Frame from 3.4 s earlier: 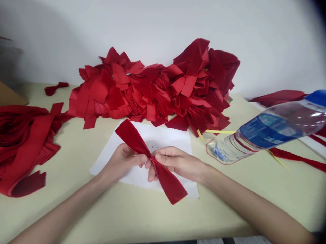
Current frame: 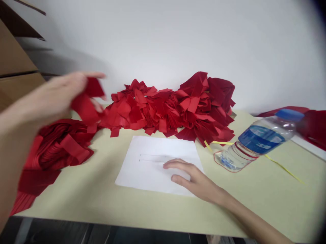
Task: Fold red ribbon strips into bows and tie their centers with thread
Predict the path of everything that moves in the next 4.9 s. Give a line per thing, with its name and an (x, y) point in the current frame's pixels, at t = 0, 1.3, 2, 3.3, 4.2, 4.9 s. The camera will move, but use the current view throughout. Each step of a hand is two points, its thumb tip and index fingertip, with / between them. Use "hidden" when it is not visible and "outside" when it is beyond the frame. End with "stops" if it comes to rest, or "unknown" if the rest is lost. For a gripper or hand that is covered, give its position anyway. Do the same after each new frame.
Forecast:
red ribbon strip: (87, 102) (163, 167) (167, 161) (164, 146) stops
left hand: (105, 89)/(116, 90) (168, 173)/(172, 166) (158, 158)/(159, 162) (144, 145)/(144, 145) (147, 146)/(145, 144) (145, 145)/(141, 148)
right hand: (174, 176)/(164, 168) (162, 181)/(162, 155) (183, 169)/(179, 160) (190, 142)/(187, 139) (191, 141)/(189, 139) (192, 141)/(192, 143)

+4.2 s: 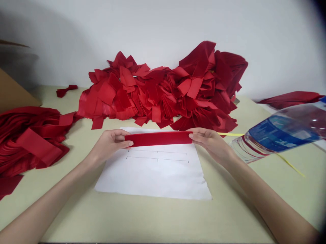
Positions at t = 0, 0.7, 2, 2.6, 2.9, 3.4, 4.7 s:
red ribbon strip: (158, 138) (159, 139) (156, 142) (155, 161) (158, 149) (165, 154) (160, 155)
left hand: (134, 142)/(133, 138) (132, 140)/(127, 144) (133, 141)/(128, 141) (151, 159)/(140, 160) (122, 133)/(111, 139) (152, 150)/(156, 147) (156, 158)/(159, 155)
right hand: (190, 134)/(187, 131) (191, 134)/(191, 135) (190, 137)/(189, 135) (165, 159)/(166, 161) (209, 133)/(209, 133) (188, 141)/(187, 144) (164, 149)/(163, 150)

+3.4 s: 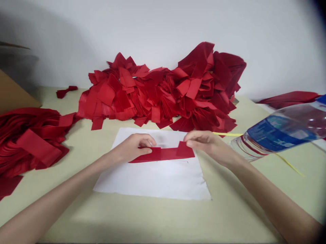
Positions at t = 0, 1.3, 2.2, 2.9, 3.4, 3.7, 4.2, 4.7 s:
red ribbon strip: (164, 154) (159, 156) (161, 155) (161, 155) (158, 154) stops
left hand: (151, 150)/(155, 147) (156, 159)/(159, 155) (161, 146)/(159, 147) (159, 150)/(158, 151) (157, 149)/(157, 149) (157, 150)/(156, 150) (157, 148)/(157, 151) (156, 147)/(158, 152)
right hand: (187, 141)/(186, 144) (163, 149)/(162, 150) (190, 136)/(187, 136) (190, 140)/(187, 141) (188, 142)/(185, 141) unknown

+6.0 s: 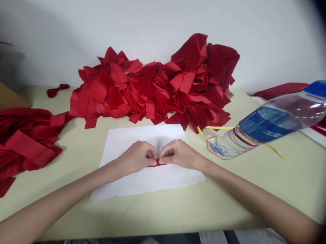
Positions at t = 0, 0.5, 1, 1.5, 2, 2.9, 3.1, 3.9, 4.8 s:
left hand: (155, 162)/(154, 164) (155, 161)/(155, 162) (151, 157)/(152, 164) (150, 167)/(151, 171) (153, 167)/(152, 171) (152, 160)/(150, 167) (153, 163)/(151, 166) (150, 173)/(153, 173) (156, 163)/(151, 167)
right hand: (162, 161)/(160, 162) (163, 159)/(161, 161) (163, 158)/(162, 161) (166, 164)/(162, 166) (163, 165)/(163, 167) (161, 162)/(160, 163) (160, 161)/(163, 163) (163, 171)/(164, 169) (160, 164)/(161, 162)

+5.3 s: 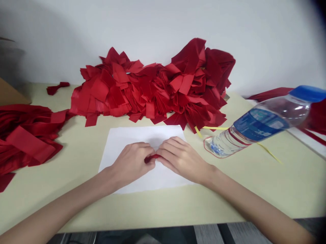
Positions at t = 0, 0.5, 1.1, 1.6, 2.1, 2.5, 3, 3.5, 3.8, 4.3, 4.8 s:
red ribbon strip: (154, 157) (153, 152) (154, 156) (151, 152) (162, 160) (156, 158) (154, 158) (155, 158) (155, 157) (154, 150) (157, 152)
thin red thread: (206, 148) (206, 139) (172, 153) (163, 149) (168, 150) (165, 153) (175, 150) (175, 155) (163, 154) (162, 147) (160, 151)
left hand: (151, 156)/(150, 162) (155, 153)/(154, 155) (155, 155)/(164, 152) (152, 151)/(157, 152) (162, 161)/(168, 157) (156, 157)/(161, 157) (155, 156)/(160, 158) (156, 157)/(160, 159) (155, 155)/(157, 156) (154, 148)/(155, 150) (158, 152)/(157, 154)
right hand: (160, 159)/(159, 154) (208, 148)/(207, 148) (174, 150)/(174, 155) (169, 148)/(169, 154) (169, 144)/(169, 151) (168, 151)/(167, 152) (184, 148)/(187, 153) (181, 159)/(173, 146) (159, 160)/(156, 159) (166, 148)/(166, 153) (159, 149)/(159, 153)

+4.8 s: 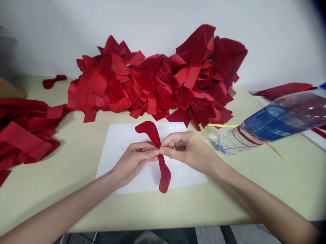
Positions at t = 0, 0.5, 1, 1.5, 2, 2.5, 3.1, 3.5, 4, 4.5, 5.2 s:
red ribbon strip: (160, 152) (161, 153) (162, 157) (163, 158) (161, 156) (159, 160) (166, 179) (172, 211) (165, 168) (162, 162) (168, 168)
thin red thread: (163, 151) (164, 152) (165, 155) (166, 155) (166, 152) (168, 155) (172, 175) (175, 190) (169, 163) (172, 159) (171, 169)
left hand: (161, 151)/(160, 153) (161, 152)/(160, 154) (164, 158)/(162, 161) (164, 159)/(163, 162) (161, 153)/(164, 157) (159, 156)/(162, 161) (168, 175)/(170, 184) (174, 213)/(172, 210) (165, 168)/(163, 174) (163, 160)/(163, 164) (169, 167)/(169, 172)
right hand: (162, 149)/(162, 153) (164, 150)/(166, 155) (167, 155)/(168, 159) (167, 155)/(168, 158) (170, 151)/(170, 157) (170, 154)/(173, 158) (171, 169)/(168, 164) (172, 183)/(170, 185) (178, 161)/(182, 173) (176, 159)/(175, 163) (176, 168)/(175, 175)

